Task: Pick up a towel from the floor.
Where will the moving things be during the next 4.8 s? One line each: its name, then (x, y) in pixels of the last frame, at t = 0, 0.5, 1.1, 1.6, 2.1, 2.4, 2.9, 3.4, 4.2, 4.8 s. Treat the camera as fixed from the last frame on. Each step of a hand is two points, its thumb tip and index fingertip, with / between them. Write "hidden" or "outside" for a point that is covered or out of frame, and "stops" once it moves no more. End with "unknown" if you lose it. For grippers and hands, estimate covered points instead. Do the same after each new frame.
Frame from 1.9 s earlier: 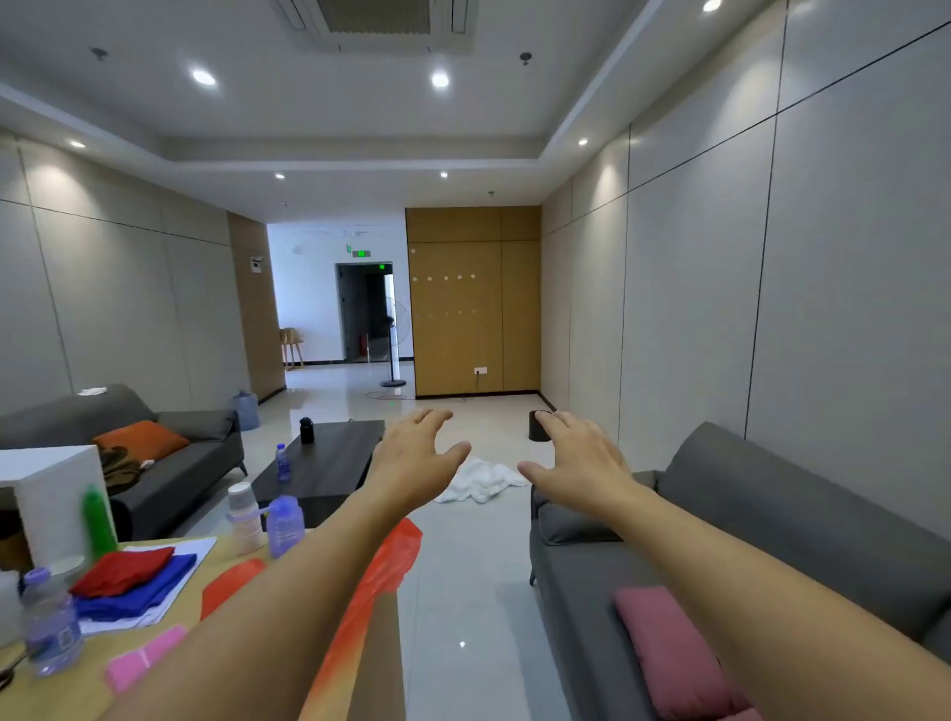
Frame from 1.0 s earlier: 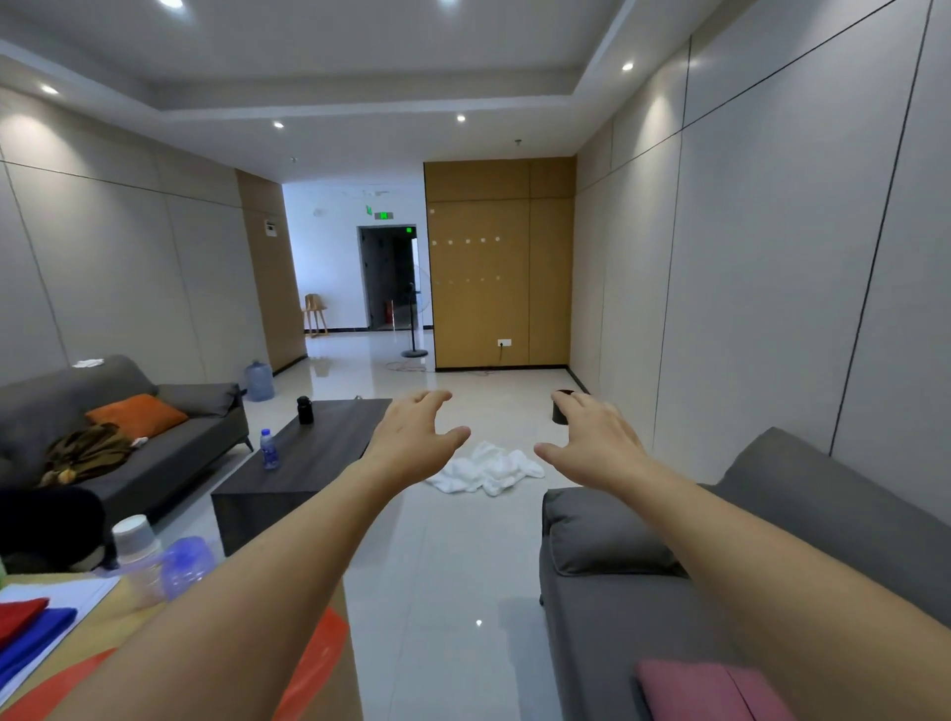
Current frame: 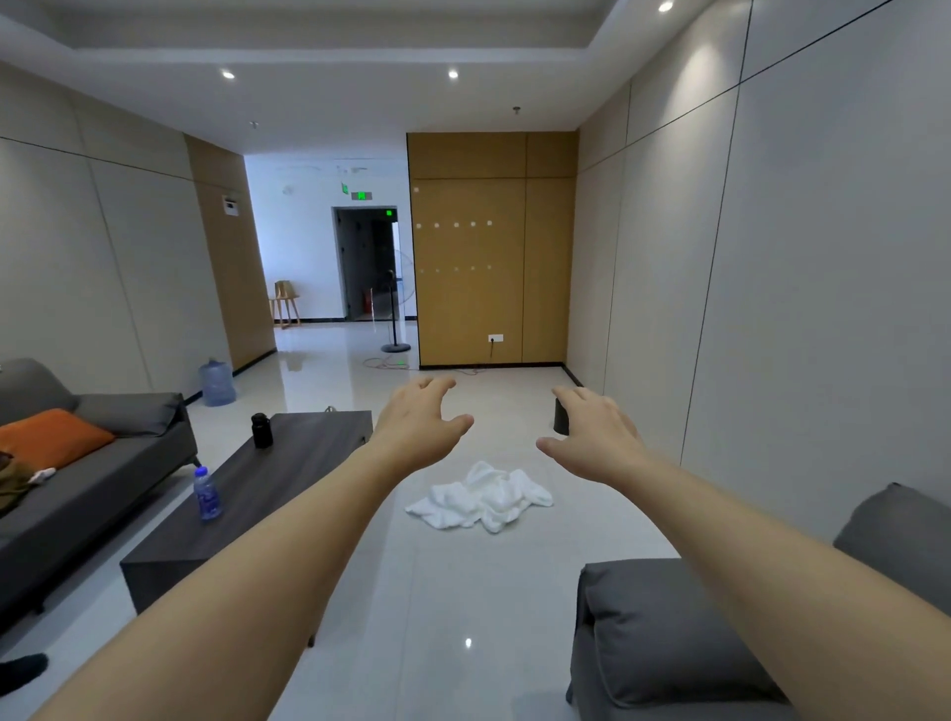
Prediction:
left hand: (469, 410)/(451, 374) (474, 355)/(460, 334) (480, 326)/(470, 313) (461, 304)/(455, 292) (459, 314)/(454, 306) (459, 307)/(454, 301) (456, 343)/(451, 341) (458, 389)/(455, 389) (488, 463)/(484, 466) (494, 477)/(489, 481)
right hand: (541, 434)/(555, 394) (517, 365)/(525, 337) (510, 332)/(515, 312) (485, 313)/(492, 302) (478, 317)/(484, 306) (478, 310)/(485, 301) (474, 344)/(480, 339) (479, 393)/(488, 393) (504, 468)/(511, 472) (507, 477)/(508, 478)

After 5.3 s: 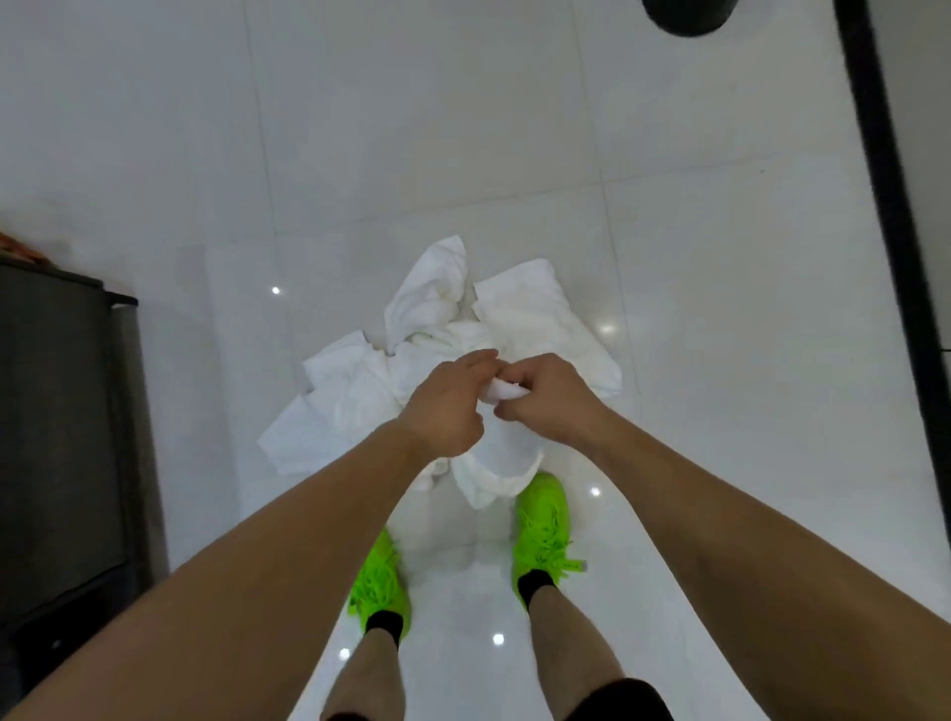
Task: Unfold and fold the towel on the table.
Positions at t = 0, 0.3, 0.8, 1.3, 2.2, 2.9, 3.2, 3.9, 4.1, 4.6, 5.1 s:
white towel: (498, 439) (523, 453) hidden hidden hidden outside outside hidden hidden outside outside
left hand: (477, 416)/(500, 361) (450, 314)/(413, 327) unknown
right hand: (499, 413)/(497, 406) (472, 405)/(512, 353) unknown

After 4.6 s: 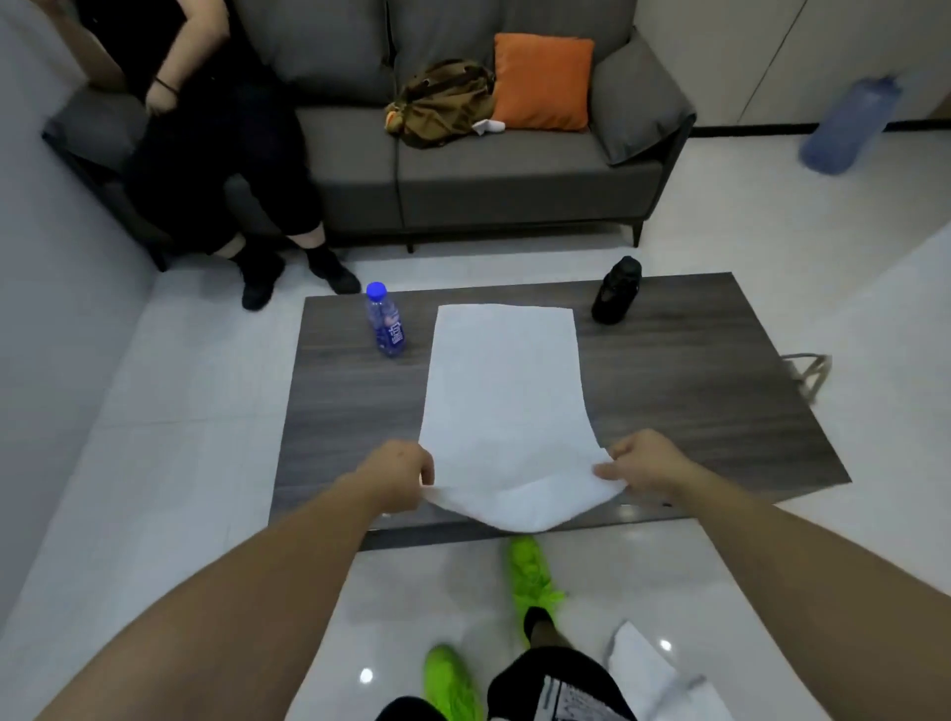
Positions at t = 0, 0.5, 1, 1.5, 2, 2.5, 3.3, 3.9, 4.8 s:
white towel: (508, 416) (494, 495) (506, 458) (508, 473) (501, 394) (502, 388) (510, 420) stops
left hand: (410, 495)/(427, 483) (402, 469)/(405, 469) (437, 426)/(436, 425) (447, 460)/(441, 449) (440, 342)/(438, 346) (440, 367)/(422, 360) (449, 384)/(429, 368) (458, 394)/(443, 381) (436, 371)/(436, 367)
right hand: (596, 474)/(609, 479) (604, 457)/(609, 472) (579, 431)/(587, 443) (570, 454)/(579, 446) (563, 339)/(567, 346) (554, 364)/(576, 364) (558, 360)/(568, 363) (564, 368)/(564, 372) (567, 361)/(569, 360)

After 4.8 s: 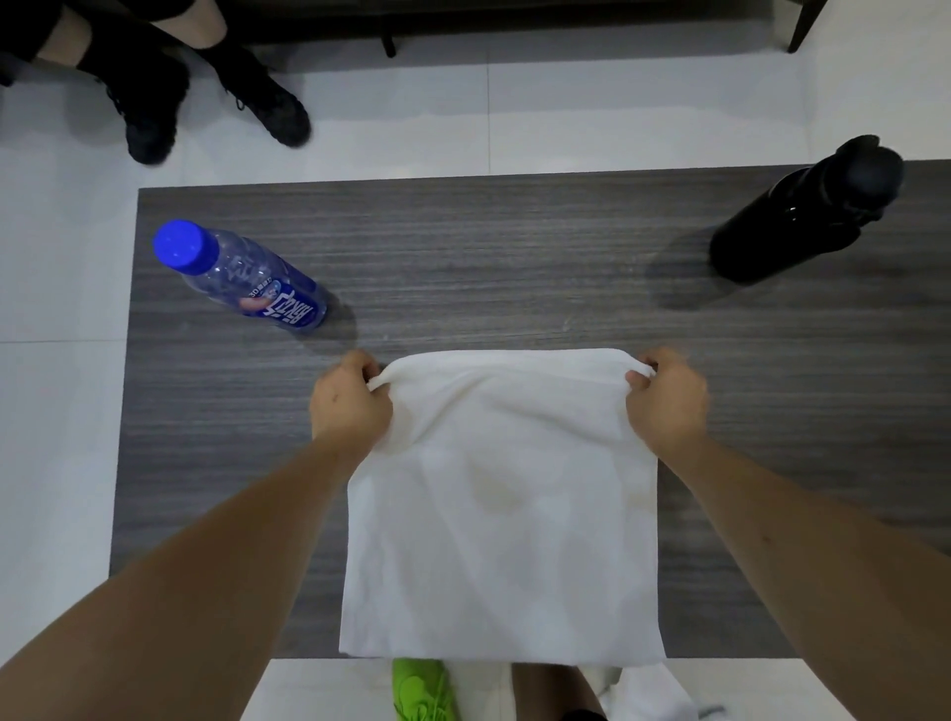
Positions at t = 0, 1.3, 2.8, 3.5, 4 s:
white towel: (505, 502) (658, 132) (499, 489) (502, 516) (505, 524)
left hand: (376, 383)/(377, 375) outside (363, 638)/(379, 634) (362, 710)/(379, 698) (385, 448)/(351, 436)
right hand: (640, 371)/(644, 363) outside (659, 641)/(645, 633) (656, 701)/(646, 693) (626, 455)/(645, 449)

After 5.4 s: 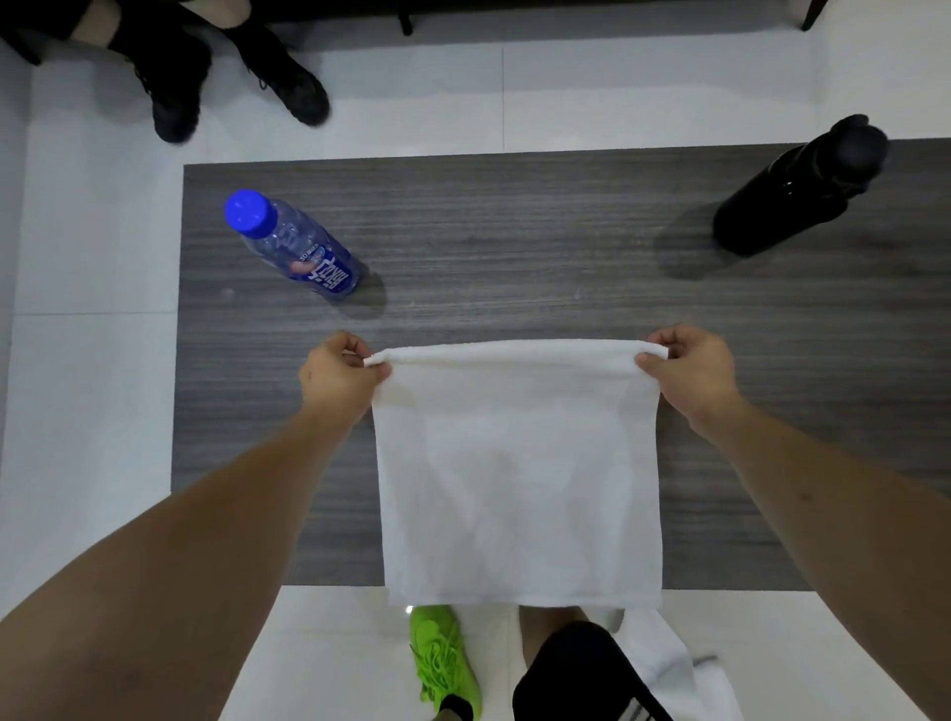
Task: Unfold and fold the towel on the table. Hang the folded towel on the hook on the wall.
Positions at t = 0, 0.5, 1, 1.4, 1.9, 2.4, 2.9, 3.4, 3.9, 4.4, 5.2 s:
white towel: (519, 471) (499, 553) outside hidden hidden hidden hidden hidden hidden hidden hidden
left hand: (384, 364)/(370, 358) (347, 453)/(319, 431) (217, 704)/(142, 656) unknown
right hand: (640, 357)/(647, 349) (709, 472)/(724, 456) outside unknown

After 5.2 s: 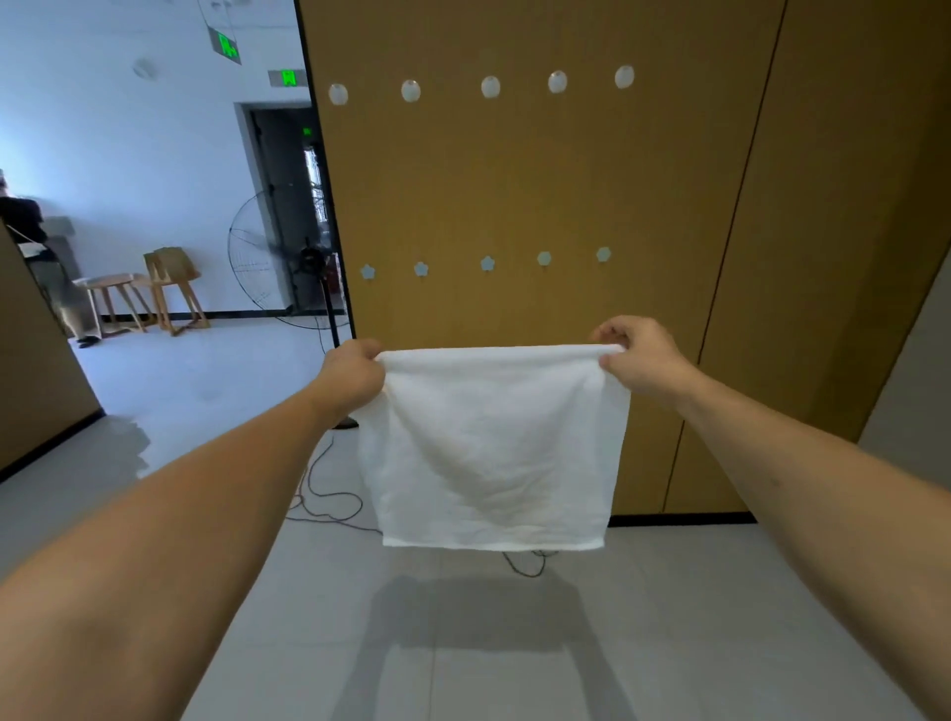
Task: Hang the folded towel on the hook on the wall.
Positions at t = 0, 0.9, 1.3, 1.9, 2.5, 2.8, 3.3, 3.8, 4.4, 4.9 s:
white towel: (493, 444) (420, 324) (414, 310) (400, 240) (375, 201) (362, 186) (349, 170) (359, 174) (355, 177) (352, 187)
left hand: (362, 369)/(389, 369) (404, 260)/(402, 254) (383, 258)/(384, 254) (383, 190)/(385, 198) (356, 130)/(353, 136) (344, 110)/(343, 118) (324, 83)/(323, 91) (324, 95)/(334, 92) (327, 116)/(319, 101) (338, 119)/(339, 119)
right hand: (610, 357)/(592, 347) (453, 264)/(445, 265) (415, 264)/(429, 263) (403, 202)/(410, 199) (371, 140)/(378, 141) (353, 108)/(355, 114) (335, 83)/(344, 85) (341, 90)/(338, 93) (347, 112)/(359, 112) (345, 116)/(351, 126)

